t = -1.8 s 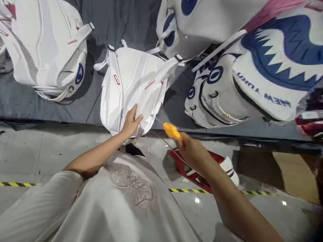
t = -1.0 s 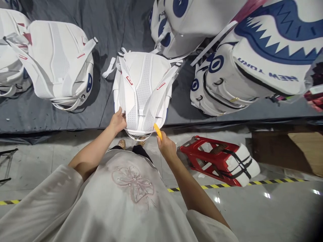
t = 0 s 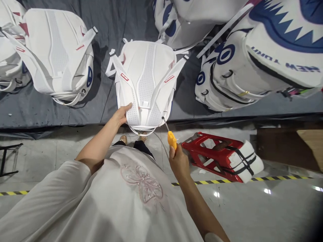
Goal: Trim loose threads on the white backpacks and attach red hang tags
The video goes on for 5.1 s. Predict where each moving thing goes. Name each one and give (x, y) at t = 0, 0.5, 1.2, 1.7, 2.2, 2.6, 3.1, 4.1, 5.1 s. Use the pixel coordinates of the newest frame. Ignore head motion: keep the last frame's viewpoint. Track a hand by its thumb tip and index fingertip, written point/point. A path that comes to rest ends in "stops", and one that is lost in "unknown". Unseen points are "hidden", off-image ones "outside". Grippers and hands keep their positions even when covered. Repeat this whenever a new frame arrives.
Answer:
orange air blow gun: (172, 140) (154, 154) (147, 147) (157, 157) (169, 148) (175, 144) (175, 140) (182, 141) (180, 147)
white backpack with blue shark print: (146, 85) (146, 85) (147, 83) (145, 84) (147, 86) (148, 88) (147, 91) (149, 92) (149, 90)
left hand: (132, 102)/(136, 103) (134, 111)/(133, 111) (133, 111)/(131, 109) (136, 121)/(129, 110) (134, 119)/(129, 111) (134, 120)/(132, 116) (134, 120)/(132, 115) (129, 125)/(119, 119) (139, 127)/(137, 114)
right hand: (171, 147)/(172, 146) (153, 162)/(154, 157) (149, 152)/(150, 153) (157, 161)/(154, 162) (173, 153)/(171, 158) (181, 150)/(180, 153) (181, 145)/(180, 148) (188, 146)/(184, 148) (184, 151)/(182, 156)

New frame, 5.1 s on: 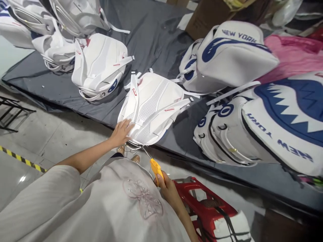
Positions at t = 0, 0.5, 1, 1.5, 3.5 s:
orange air blow gun: (156, 169) (170, 174) (188, 171) (168, 152) (161, 143)
white backpack with blue shark print: (151, 109) (152, 108) (169, 102) (152, 117) (147, 98)
left hand: (131, 135)/(134, 123) (138, 135)/(144, 132) (145, 113)/(148, 107) (139, 149)/(139, 138) (151, 82)/(155, 83)
right hand: (157, 173)/(155, 178) (171, 179)/(165, 181) (186, 179)/(177, 176) (171, 158)/(164, 154) (166, 138)/(167, 141)

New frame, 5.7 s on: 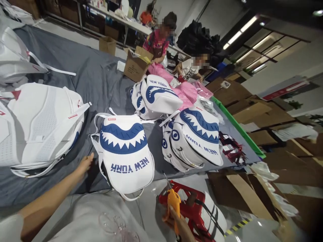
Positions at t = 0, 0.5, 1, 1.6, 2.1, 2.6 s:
orange air blow gun: (174, 202) (164, 192) (157, 184) (154, 185) (157, 185) (162, 153)
white backpack with blue shark print: (125, 153) (128, 143) (139, 153) (141, 154) (142, 156) (135, 152)
left hand: (98, 154)/(101, 157) (122, 149)/(122, 139) (105, 159)/(106, 155) (118, 180)/(119, 167) (128, 173)/(127, 164) (135, 155)/(130, 144)
right hand: (168, 203)/(166, 210) (137, 169)/(134, 168) (149, 185)/(150, 184) (147, 185)/(147, 184) (150, 182)/(148, 177) (153, 154)/(148, 153)

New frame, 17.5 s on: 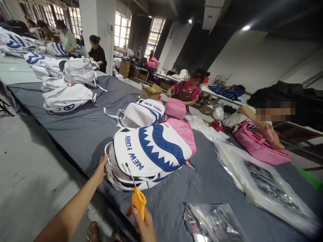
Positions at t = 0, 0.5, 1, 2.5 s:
orange air blow gun: (138, 202) (105, 168) (81, 143) (63, 105)
white backpack with blue shark print: (68, 98) (68, 98) (68, 98) (73, 103)

